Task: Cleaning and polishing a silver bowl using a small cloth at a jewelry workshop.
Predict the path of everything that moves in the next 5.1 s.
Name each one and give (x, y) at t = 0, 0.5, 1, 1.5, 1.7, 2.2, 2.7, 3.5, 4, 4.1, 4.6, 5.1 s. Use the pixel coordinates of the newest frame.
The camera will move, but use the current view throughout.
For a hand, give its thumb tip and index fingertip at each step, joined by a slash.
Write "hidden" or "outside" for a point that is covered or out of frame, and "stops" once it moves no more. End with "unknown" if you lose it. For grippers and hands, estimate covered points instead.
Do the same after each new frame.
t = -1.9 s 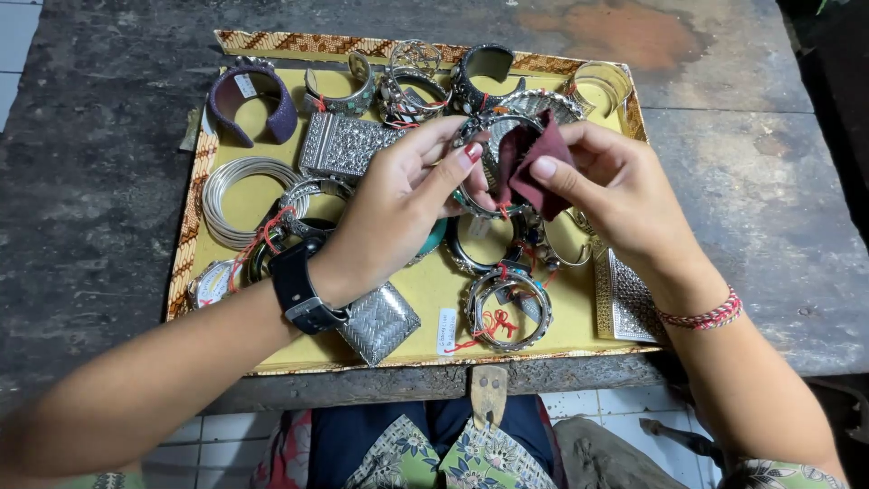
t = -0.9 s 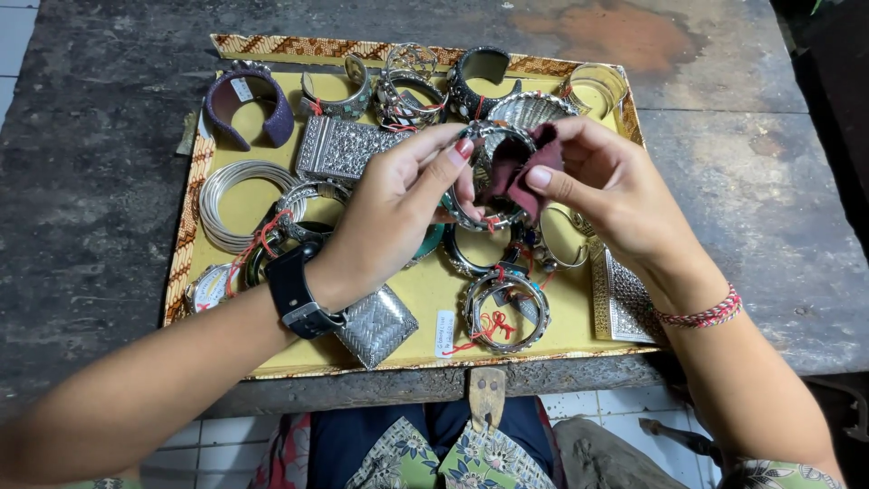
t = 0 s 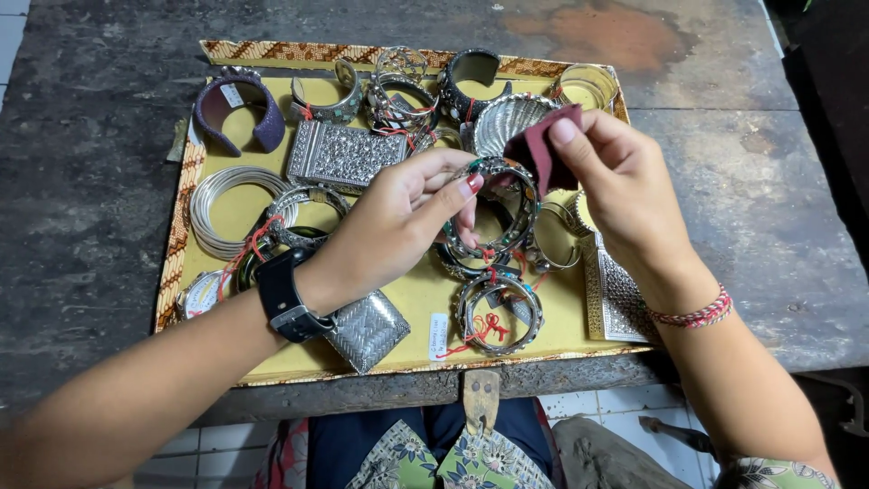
silver bangle with colored gemstones: (492, 208) (493, 199) (492, 210) (505, 220) (505, 222) (505, 225) (494, 227) (486, 237) (482, 235) (481, 233) (484, 232) (490, 223)
small maroon polishing cloth: (547, 149) (526, 144) (528, 185) (551, 139) (552, 155) (576, 106) (517, 207) (527, 223) (526, 221) (524, 221) (529, 220) (542, 196)
left hand: (473, 187)/(487, 167) (483, 205)/(491, 165) (498, 227)/(506, 192) (498, 239)/(509, 206) (498, 242)/(504, 214) (497, 246)/(503, 218) (506, 241)/(520, 205) (501, 254)/(494, 231) (503, 252)/(500, 231) (500, 251)/(496, 229) (502, 249)/(502, 225) (508, 238)/(501, 217)
right hand: (558, 131)/(538, 134) (590, 112)/(523, 147) (515, 202)/(512, 173) (583, 119)/(570, 120) (603, 97)/(557, 127) (598, 119)/(607, 108) (541, 192)/(522, 193) (516, 229)/(522, 219) (520, 234)/(517, 212) (516, 229)/(517, 215) (522, 228)/(520, 214) (545, 214)/(528, 195)

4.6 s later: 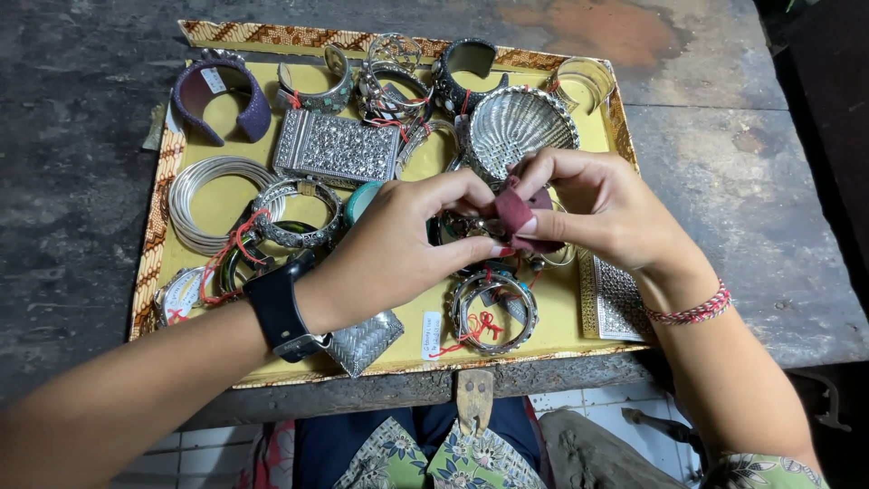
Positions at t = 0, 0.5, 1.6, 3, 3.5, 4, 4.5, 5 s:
silver bangle with colored gemstones: (481, 230) (488, 221) (495, 210) (494, 220) (495, 216) (506, 217) (502, 221) (496, 224)
small maroon polishing cloth: (527, 217) (539, 194) (542, 187) (533, 211) (544, 201) (545, 197) (548, 215) (543, 220)
left hand: (499, 248)/(500, 223) (507, 237)/(499, 215) (501, 223)/(499, 193) (503, 238)/(516, 223) (501, 229)/(506, 229) (504, 233)/(517, 226) (503, 238)/(511, 219) (509, 243)/(516, 235)
right hand: (520, 226)/(517, 211) (544, 211)/(525, 192) (554, 211)/(533, 188) (533, 229)/(536, 210) (557, 212)/(529, 202) (557, 199)/(526, 210) (549, 205)/(550, 230) (527, 231)/(538, 228)

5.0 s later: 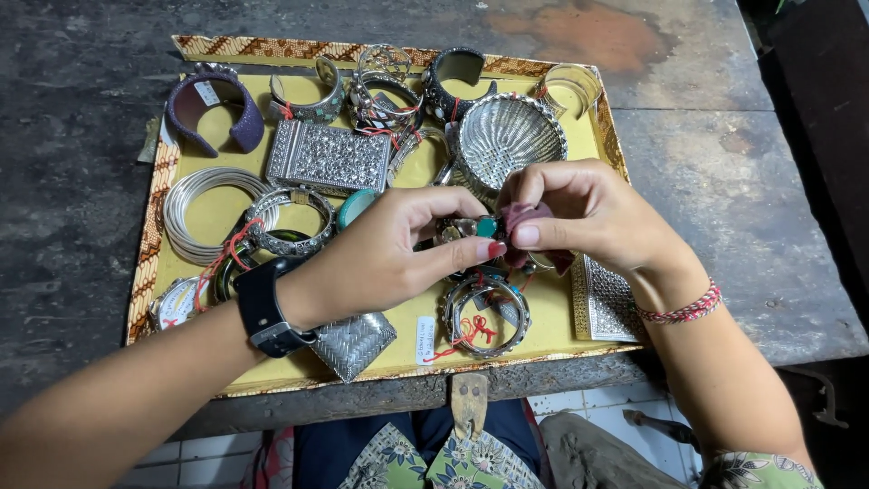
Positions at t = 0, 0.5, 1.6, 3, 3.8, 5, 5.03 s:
silver bangle with colored gemstones: (485, 231) (489, 240) (486, 209) (472, 205) (474, 197) (457, 215) (456, 214)
small maroon polishing cloth: (531, 225) (533, 230) (514, 228) (491, 227) (483, 224) (510, 222) (509, 223)
left hand: (497, 250)/(504, 241) (501, 260)/(515, 252) (483, 239)/(460, 231) (466, 248)/(461, 234) (455, 216)/(451, 229) (473, 221)/(520, 202) (472, 218)/(519, 206)
right hand: (516, 237)/(527, 234) (540, 248)/(539, 249) (499, 253)/(502, 245) (497, 253)/(493, 224) (478, 254)/(486, 217) (536, 236)/(502, 216) (536, 235)/(502, 216)

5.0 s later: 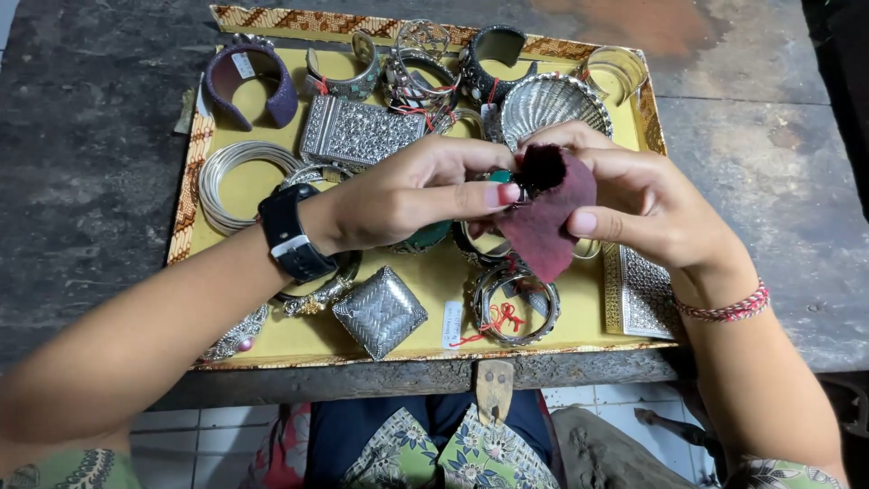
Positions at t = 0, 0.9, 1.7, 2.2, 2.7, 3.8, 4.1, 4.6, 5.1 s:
silver bangle with colored gemstones: (494, 197) (498, 208) (515, 183) (518, 186) (517, 183) (528, 225) stops
small maroon polishing cloth: (547, 209) (543, 224) (600, 157) (590, 176) (573, 165) (526, 164) (518, 152) (526, 159) (540, 165)
left hand: (512, 201)/(559, 191) (518, 233)/(550, 222) (489, 153)/(464, 174) (495, 155)/(468, 187) (516, 171)/(494, 196) (524, 197)/(541, 209) (518, 188)/(536, 198) (518, 195)/(522, 216) (515, 201)/(531, 214)
right hand: (576, 223)/(538, 202) (567, 222)/(536, 233) (658, 86)/(610, 138) (607, 182)/(558, 148) (562, 172)/(550, 169) (532, 173)/(533, 160) (537, 169)/(536, 154) (538, 170)/(547, 164) (532, 174)/(559, 176)

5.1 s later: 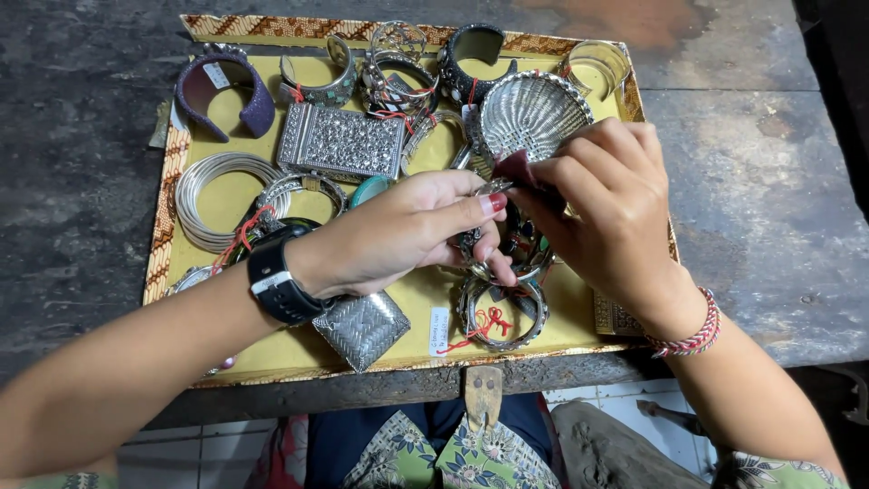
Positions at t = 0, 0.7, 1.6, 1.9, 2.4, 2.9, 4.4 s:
silver bangle with colored gemstones: (505, 231) (504, 239) (504, 213) (505, 214) (500, 214) (496, 191) (502, 186)
small maroon polishing cloth: (517, 170) (490, 175) (515, 153) (521, 157) (497, 163) (534, 158) (537, 166)
left hand: (494, 207)/(512, 219) (502, 212)/(535, 198) (499, 207)/(504, 209) (501, 208)/(528, 195) (492, 194)/(518, 165) (502, 211)/(525, 180) (470, 165)/(465, 185)
right hand: (510, 179)/(537, 180) (509, 193)/(504, 173) (518, 173)/(521, 152) (519, 179)/(550, 176) (514, 190)/(499, 154) (529, 189)/(517, 137) (544, 198)/(529, 150)

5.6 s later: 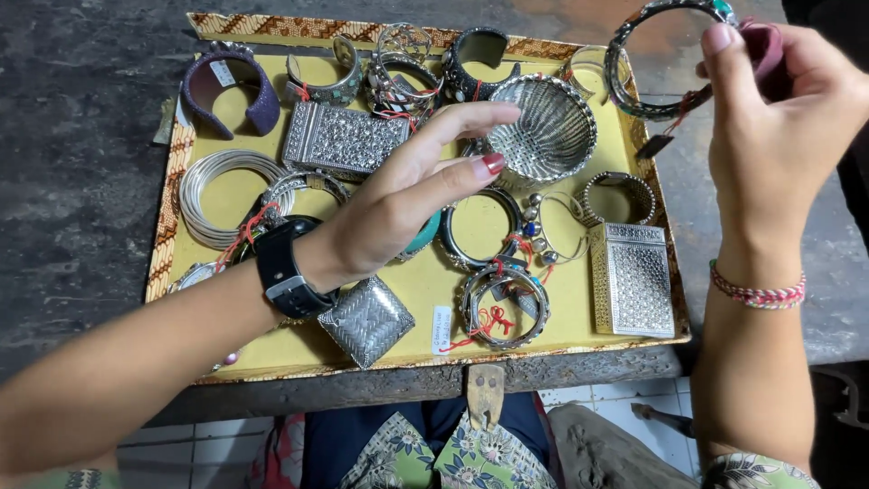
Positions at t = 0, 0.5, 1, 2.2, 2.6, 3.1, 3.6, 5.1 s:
silver bangle with colored gemstones: (671, 60) (634, 118) (624, 129) (607, 120) stops
small maroon polishing cloth: (764, 57) (672, 96) (651, 104) (628, 132) (624, 157) (613, 156) (636, 128) (567, 171)
woven silver bowl: (535, 129) (535, 129) (535, 129) (551, 118) (539, 152) (511, 149) (500, 136) (494, 145)
left hand: (487, 167)/(520, 112) (484, 162)/(516, 118) (480, 163)/(515, 129) (489, 186)/(498, 81) (518, 253)/(488, 71) (503, 185)/(476, 98) (446, 118)/(463, 92) (518, 224)/(461, 82)
right hand: (717, 22)/(718, 61) (663, 93)/(654, 97) (639, 101)/(638, 90) (599, 110)/(612, 152) (576, 134)/(597, 179) (623, 147)/(604, 97) (655, 73)/(632, 85) (555, 204)/(554, 188)

